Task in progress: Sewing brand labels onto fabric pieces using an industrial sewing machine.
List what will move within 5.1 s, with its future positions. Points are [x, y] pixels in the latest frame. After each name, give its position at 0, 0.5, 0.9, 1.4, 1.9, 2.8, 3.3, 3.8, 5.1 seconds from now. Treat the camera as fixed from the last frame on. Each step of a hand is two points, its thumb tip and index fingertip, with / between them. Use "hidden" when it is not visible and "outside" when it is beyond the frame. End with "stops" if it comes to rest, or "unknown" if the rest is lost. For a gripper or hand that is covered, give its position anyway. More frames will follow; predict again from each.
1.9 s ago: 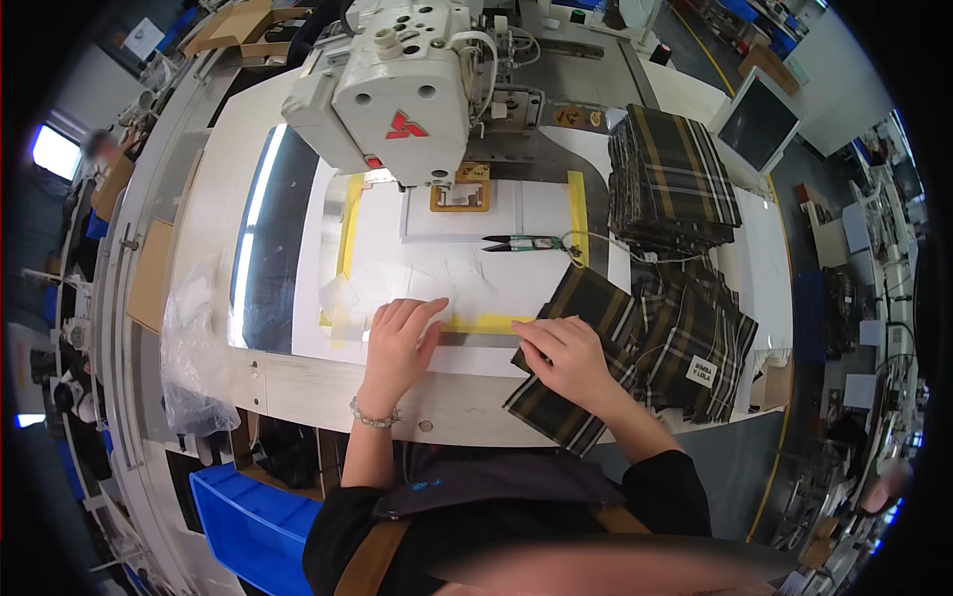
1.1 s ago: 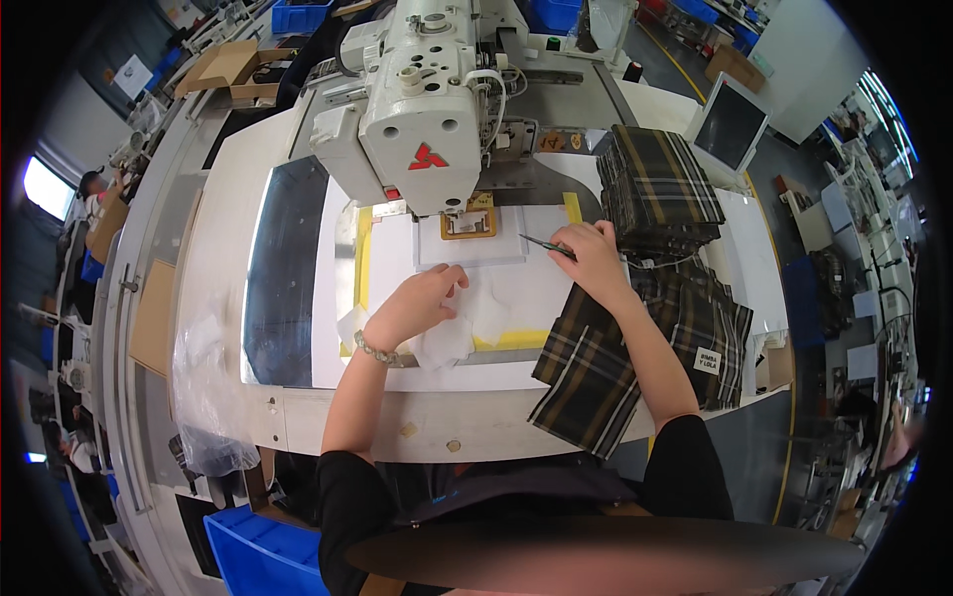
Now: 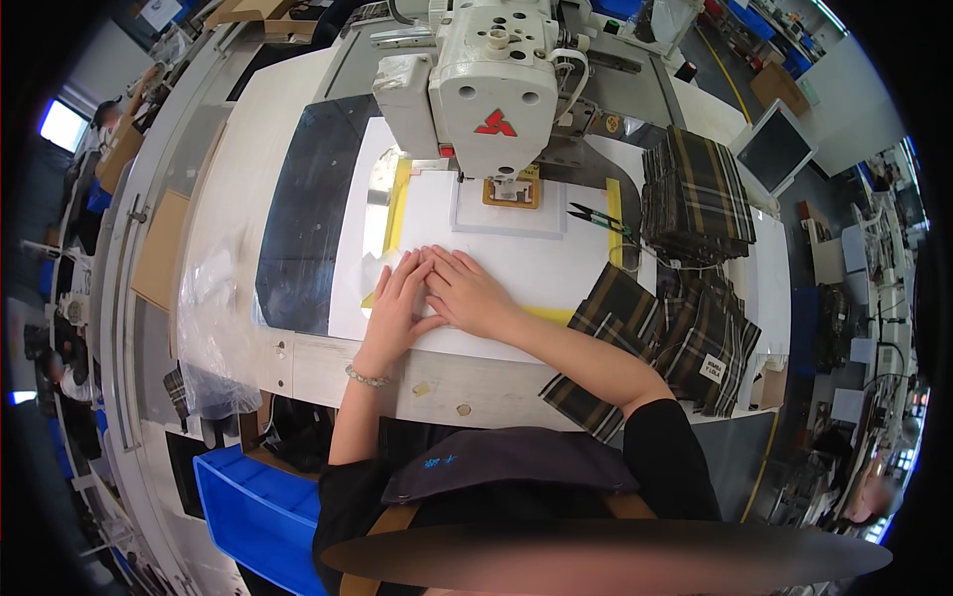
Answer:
pile of white backing sheets: [414, 286] [388, 281] [391, 280] [398, 258] stops
single white backing sheet: hidden [340, 266] [341, 259] [414, 276] [478, 270] [502, 255] [508, 236] [509, 231] [509, 226]
left hand: [450, 321]/[432, 261] [355, 271]/[310, 237] [351, 269]/[335, 249] [419, 285]/[403, 248] [454, 277]/[440, 234] [485, 255]/[485, 240] [492, 244]/[501, 239] [489, 249]/[501, 241] [500, 252]/[506, 230]
right hand: [428, 301]/[425, 269] [407, 287]/[397, 255] [411, 288]/[401, 259] [444, 288]/[438, 271] [497, 270]/[516, 283] [514, 262]/[512, 259] [526, 245]/[520, 237] [523, 247]/[518, 237] [519, 257]/[517, 240]

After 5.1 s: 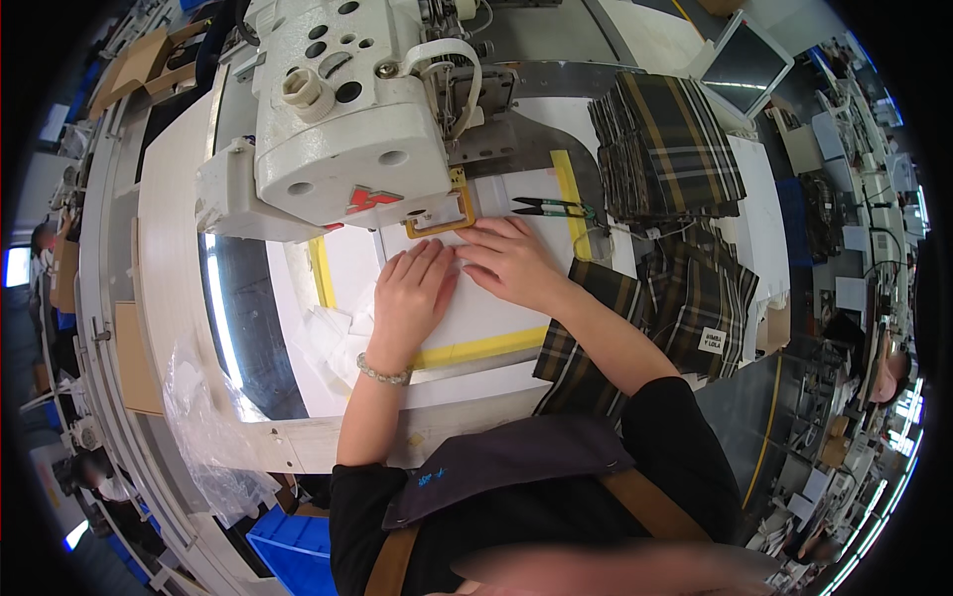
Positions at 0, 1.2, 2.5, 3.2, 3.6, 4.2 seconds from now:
single white backing sheet: [450, 241] [450, 240] [447, 216] [444, 212] [441, 216] [440, 228]
left hand: [448, 275]/[447, 249] [453, 278]/[452, 244] [483, 258]/[458, 203] [466, 259]/[460, 212] [475, 273]/[488, 243] [536, 414]/[556, 399]
right hand: [471, 271]/[464, 254] [470, 269]/[464, 250] [472, 266]/[463, 247] [473, 269]/[461, 248] [469, 265]/[456, 246] [612, 220]/[608, 204]

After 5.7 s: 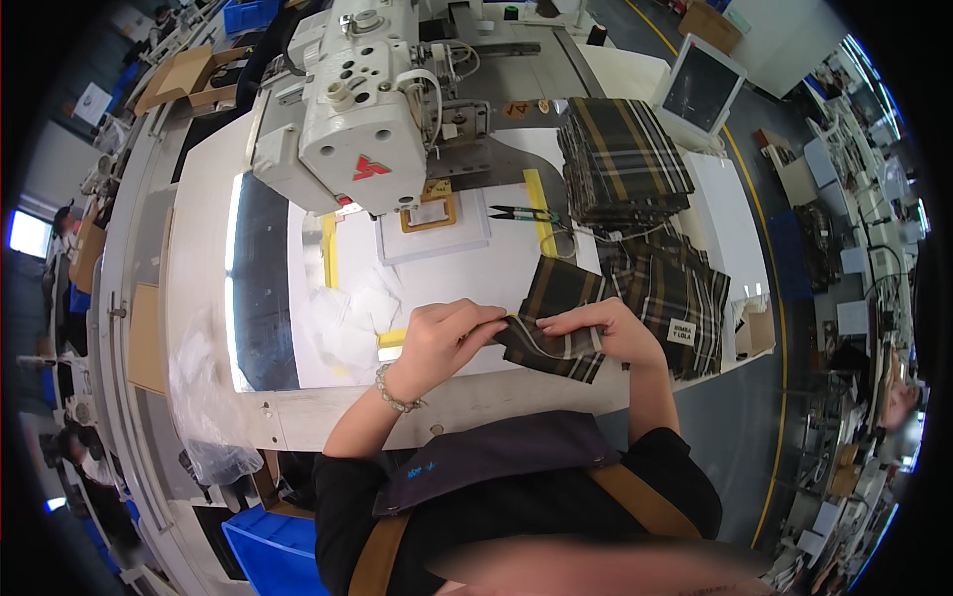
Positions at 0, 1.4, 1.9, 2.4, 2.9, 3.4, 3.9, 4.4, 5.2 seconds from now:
dark plaid fabric piece: [552, 343] [509, 248] [511, 245] [535, 248] [534, 244] [527, 244] [507, 230] [467, 226] [438, 227]
left hand: [500, 327]/[497, 315] [454, 281]/[464, 268] [445, 274]/[454, 261] [452, 269]/[451, 256] [476, 295]/[464, 241] [466, 286]/[479, 269] [447, 269]/[459, 258] [419, 256]/[427, 246] [399, 261]/[401, 254]
right hand: [567, 341]/[549, 333] [545, 252]/[517, 233] [538, 260]/[531, 235] [559, 244]/[564, 237] [558, 244]/[560, 233] [550, 249]/[555, 230] [543, 257]/[528, 226] [516, 264]/[505, 251] [480, 258]/[476, 243]

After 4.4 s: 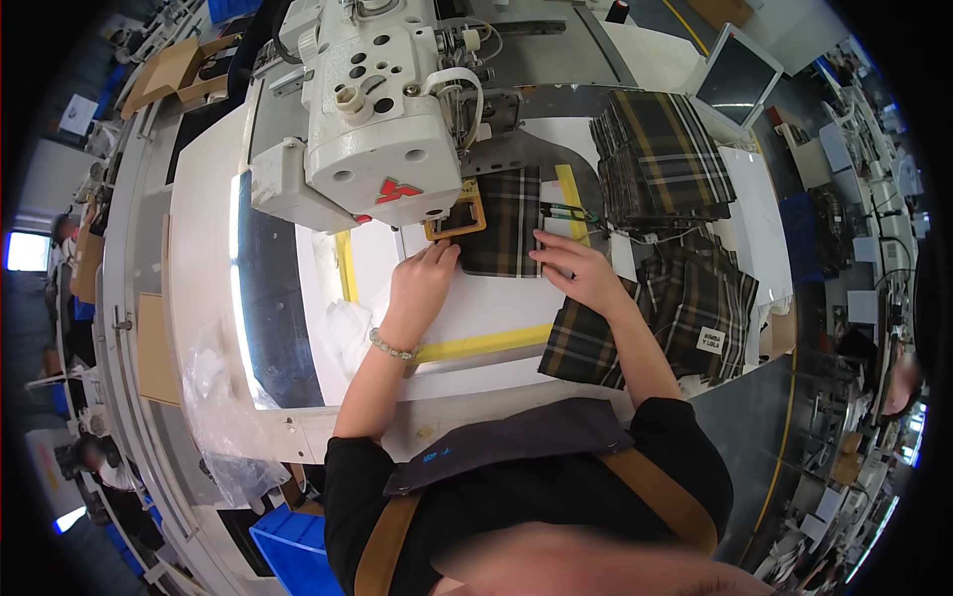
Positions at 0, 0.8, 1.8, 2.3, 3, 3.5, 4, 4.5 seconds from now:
dark plaid fabric piece: [491, 223] [459, 227] [465, 234] stops
left hand: [443, 260]/[452, 249] [421, 266]/[423, 258] [423, 271]/[430, 255] [436, 279]/[436, 251] [434, 279]/[416, 262] stops
right hand: [547, 267]/[535, 254] [508, 260]/[504, 245] [519, 255]/[510, 248] [517, 252]/[511, 240] [520, 255]/[512, 241] [523, 246]/[513, 241] [532, 241]/[520, 242] [531, 243]/[523, 247]

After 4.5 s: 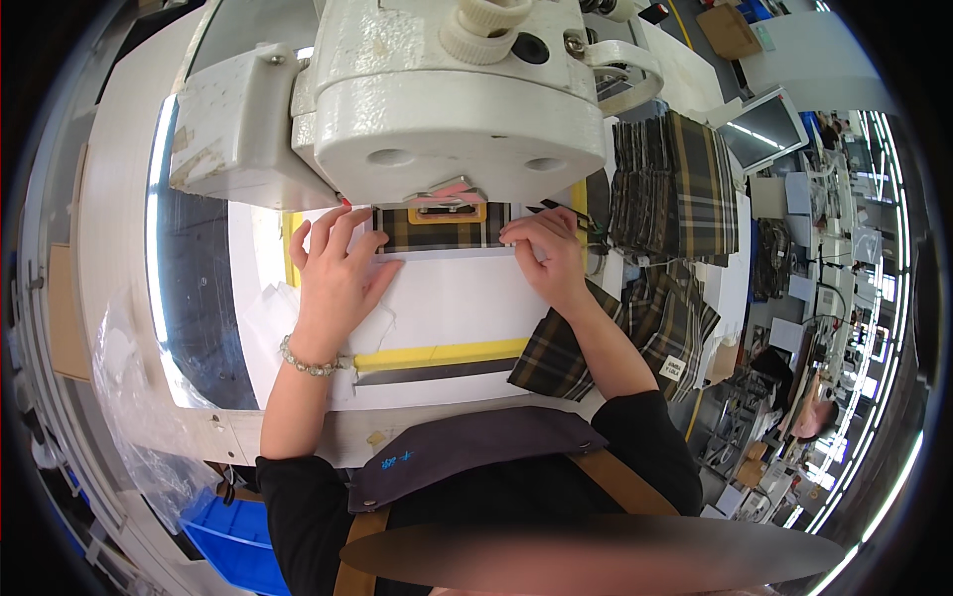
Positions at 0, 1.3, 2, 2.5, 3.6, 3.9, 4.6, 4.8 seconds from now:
dark plaid fabric piece: [444, 223] [443, 223] [446, 222] [442, 212] [440, 199] stops
small woven brand label: hidden hidden hidden hidden hidden [701, 339] [545, 377] [494, 386]
left hand: [391, 263]/[380, 241] [390, 262]/[384, 239] [397, 265]/[391, 243] [386, 253]/[379, 245] [362, 260]/[363, 230] [367, 275]/[368, 233] [516, 397]/[526, 381] [496, 397]/[498, 393]
right hand: [519, 238]/[512, 243] [492, 267]/[488, 249] [509, 240]/[503, 215] [506, 229]/[510, 220] [711, 360]/[715, 357] [696, 342]/[703, 340] [565, 377]/[570, 369] [499, 388]/[509, 377]

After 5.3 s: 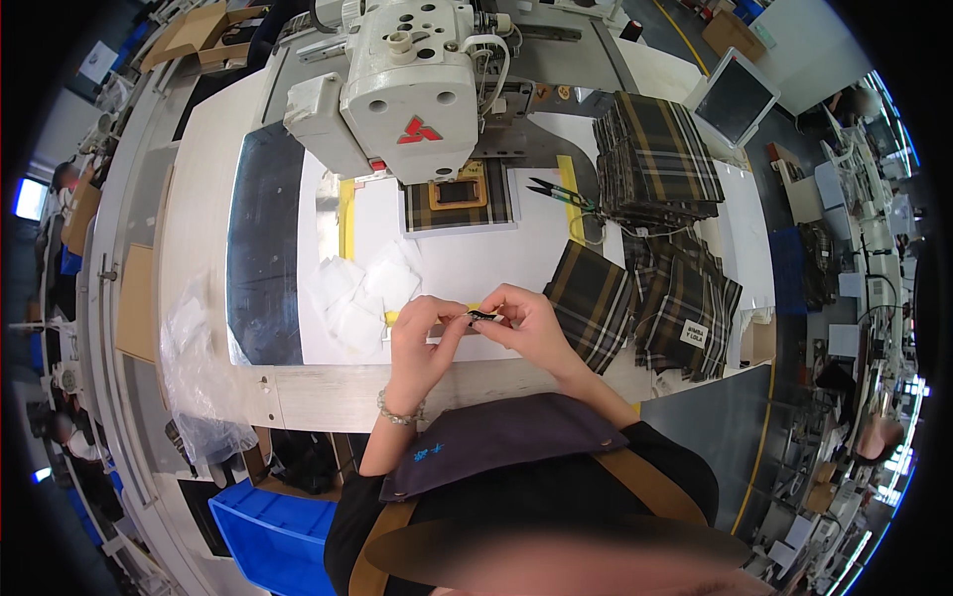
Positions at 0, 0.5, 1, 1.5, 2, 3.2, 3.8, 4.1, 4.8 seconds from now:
left hand: [464, 318]/[461, 313] [450, 305]/[444, 283] [451, 301]/[452, 293] [447, 306]/[450, 295] [473, 319]/[480, 309] [469, 325]/[472, 320] [482, 320]/[480, 309] [488, 326]/[482, 319] [470, 320]/[476, 314]
right hand: [479, 327]/[482, 316] [480, 318]/[485, 310] [481, 315]/[485, 306] [489, 312]/[485, 307] [490, 314]/[489, 310] [502, 318]/[498, 312] [496, 311]/[491, 301] stops

